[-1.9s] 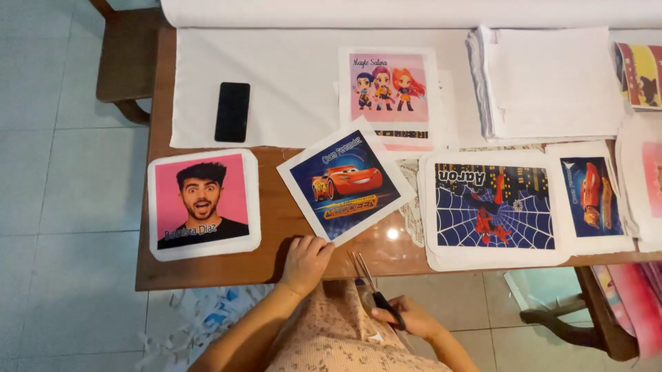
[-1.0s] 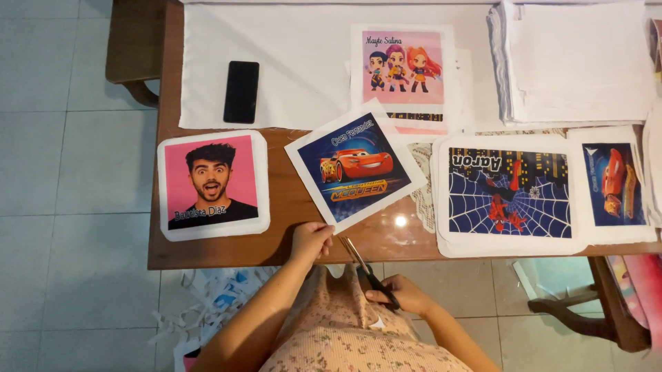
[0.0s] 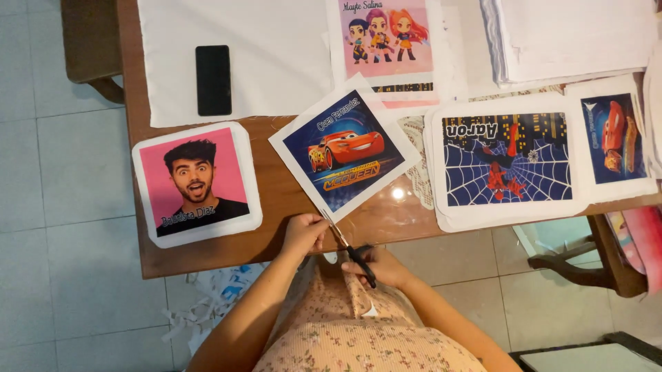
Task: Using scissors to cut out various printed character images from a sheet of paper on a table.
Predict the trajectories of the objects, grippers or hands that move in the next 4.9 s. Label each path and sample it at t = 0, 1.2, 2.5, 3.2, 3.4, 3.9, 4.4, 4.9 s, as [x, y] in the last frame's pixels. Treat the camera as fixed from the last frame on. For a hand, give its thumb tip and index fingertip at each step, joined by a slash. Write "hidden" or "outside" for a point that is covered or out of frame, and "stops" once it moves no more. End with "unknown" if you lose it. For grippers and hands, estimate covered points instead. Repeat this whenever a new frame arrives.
black-handled scissors: [349, 249] [350, 248] [342, 240] [340, 240] [335, 235] [331, 230] [326, 225] [323, 221]
Lightning McQueen print with white border: [345, 149] [346, 151] [344, 160] stops
left hand: [328, 224]/[328, 223] [331, 226]/[330, 227] [333, 235]/[334, 236] [333, 239]/[333, 239] [334, 238]/[334, 239] [330, 238]/[332, 241] [330, 237]/[329, 246] [327, 238]/[328, 245]
right hand: [340, 269]/[359, 276] [341, 269]/[359, 276] [332, 260]/[354, 263] [339, 261]/[349, 264] [341, 257]/[344, 262] [339, 252]/[340, 257] [334, 247]/[334, 252] [332, 241]/[330, 249]

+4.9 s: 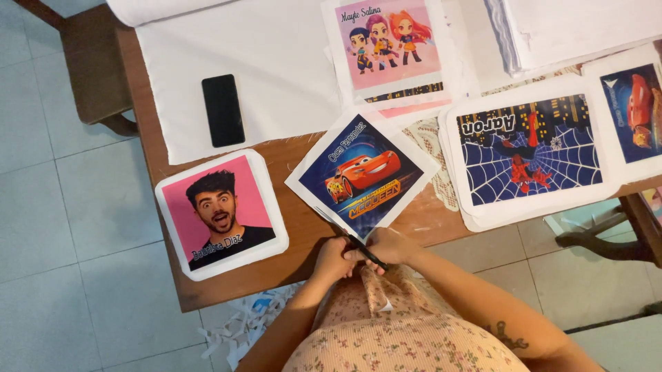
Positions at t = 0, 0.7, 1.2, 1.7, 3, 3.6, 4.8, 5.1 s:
black-handled scissors: [350, 239] [344, 235] [340, 232] [335, 230] [326, 224] [320, 219] [304, 210] [302, 209]
right hand: [361, 258]/[360, 265] [355, 258]/[359, 265] [348, 254]/[352, 258] [343, 249]/[349, 254] [330, 241]/[338, 245] [326, 236]/[336, 239] [313, 229]/[321, 236] [314, 229]/[321, 232]

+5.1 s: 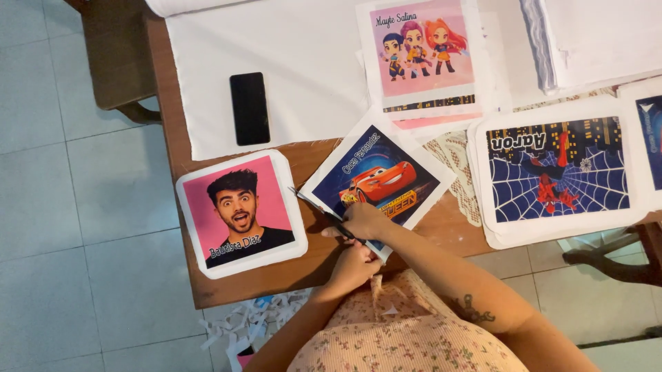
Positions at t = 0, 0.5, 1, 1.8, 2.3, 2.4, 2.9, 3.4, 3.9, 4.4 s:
black-handled scissors: [325, 214] [320, 211] [367, 200] [425, 210] [411, 174] [423, 164] [464, 273] [422, 288] [412, 291] [412, 291]
Lightning McQueen print with white border: [376, 187] [376, 187] [378, 187] [379, 190] [387, 194] [395, 192] stops
thin white trimmed strip: hidden [345, 235] [334, 253] hidden hidden hidden hidden hidden hidden hidden
left hand: [383, 263]/[376, 271] [384, 264]/[374, 272] [347, 295]/[346, 298] [327, 236]/[328, 223] [377, 274]/[375, 255] [363, 259]/[355, 243] [379, 249]/[370, 240] [371, 254]/[365, 246] [387, 256]/[377, 255] [386, 263]/[382, 259]
right hand: [337, 235]/[342, 239] [333, 230]/[338, 235] [351, 206]/[365, 208] [414, 224]/[424, 223] [425, 197]/[428, 171] [433, 190]/[438, 166] [462, 293]/[468, 305] [417, 308]/[433, 313] [405, 312]/[421, 319] [406, 313]/[423, 319]

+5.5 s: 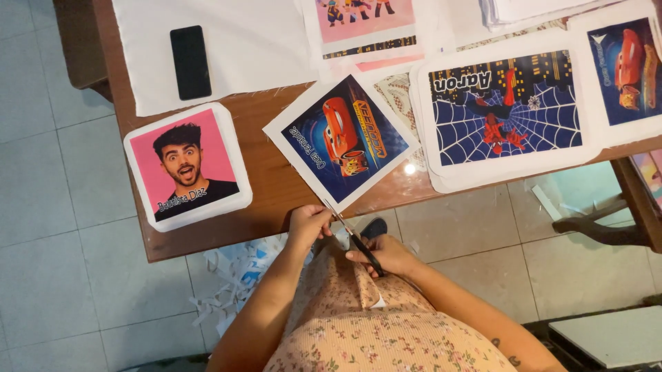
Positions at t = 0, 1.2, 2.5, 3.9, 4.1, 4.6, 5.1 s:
black-handled scissors: [353, 238] [352, 237] [349, 228] [340, 222] [338, 220] [333, 218] [329, 214]
Lightning McQueen print with white border: [341, 139] [342, 141] [343, 144] [343, 151] stops
left hand: [331, 214]/[330, 212] [333, 216]/[332, 215] [335, 223]/[336, 221] [343, 227]/[340, 227] [341, 229]/[339, 228] [341, 231]/[339, 233] [336, 233]/[333, 236]
right hand: [344, 259]/[363, 263] [341, 260]/[363, 264] [335, 252]/[359, 258] [346, 243]/[349, 247] [343, 243]/[348, 247] [340, 241]/[341, 241] [340, 234]/[340, 239]

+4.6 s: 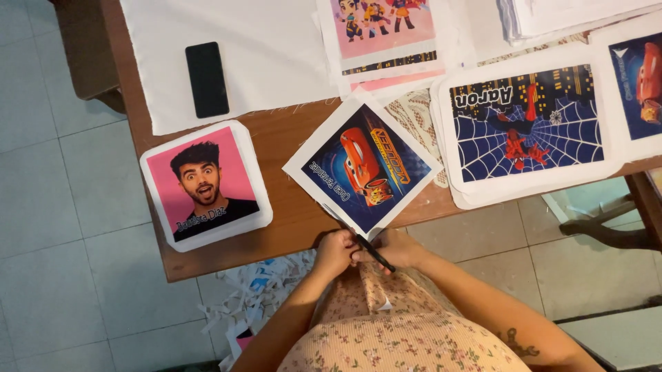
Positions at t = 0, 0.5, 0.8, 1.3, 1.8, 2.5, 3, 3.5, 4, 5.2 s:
black-handled scissors: [358, 238] [353, 234] [350, 234] [346, 230] [341, 227] [336, 223] [331, 218] [328, 216] [324, 214] [310, 202]
right hand: [366, 262]/[366, 261] [366, 254]/[364, 258] [363, 255]/[362, 258] [356, 252]/[358, 257] [353, 249]/[355, 256] [345, 243]/[348, 251] [341, 238]/[346, 245] [339, 233]/[343, 235] [331, 230]/[340, 232] [316, 225]/[324, 222]

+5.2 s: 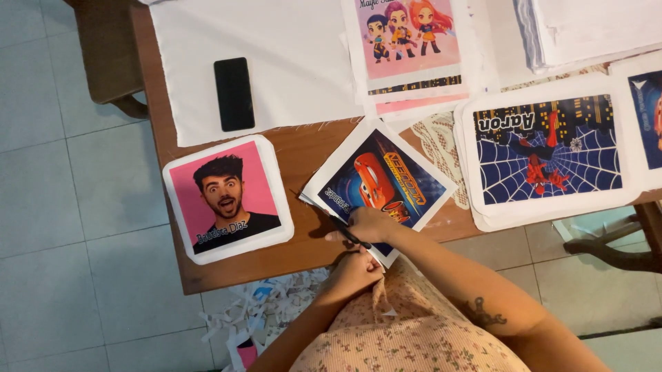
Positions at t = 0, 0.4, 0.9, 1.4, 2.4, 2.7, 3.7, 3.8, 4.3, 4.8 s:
black-handled scissors: [334, 220] [330, 219] [322, 214] [366, 192] [383, 156] [438, 168] [406, 276] [405, 277] [416, 284] [404, 275]
Lightning McQueen print with white border: [379, 191] [379, 192] [378, 192] [376, 190] [380, 178] [387, 173] [387, 173] [387, 173] [388, 173] [394, 175]
thin white trimmed strip: hidden hidden [347, 237] [321, 246] hidden hidden hidden hidden hidden hidden
left hand: [381, 270]/[375, 271] [383, 270]/[377, 269] [382, 272]/[376, 271] [312, 293]/[309, 303] [365, 270]/[366, 244] [345, 242]/[342, 233] [359, 239]/[350, 228] [359, 242]/[353, 237] [376, 245]/[371, 244] [376, 250]/[374, 249]
right hand: [341, 244]/[347, 240] [340, 241]/[344, 242] [338, 236]/[339, 238] [359, 213]/[383, 217] [396, 173]/[405, 153] [423, 189]/[424, 187] [408, 302]/[423, 303] [406, 302]/[422, 303] [416, 308]/[432, 309] [398, 298]/[415, 302]

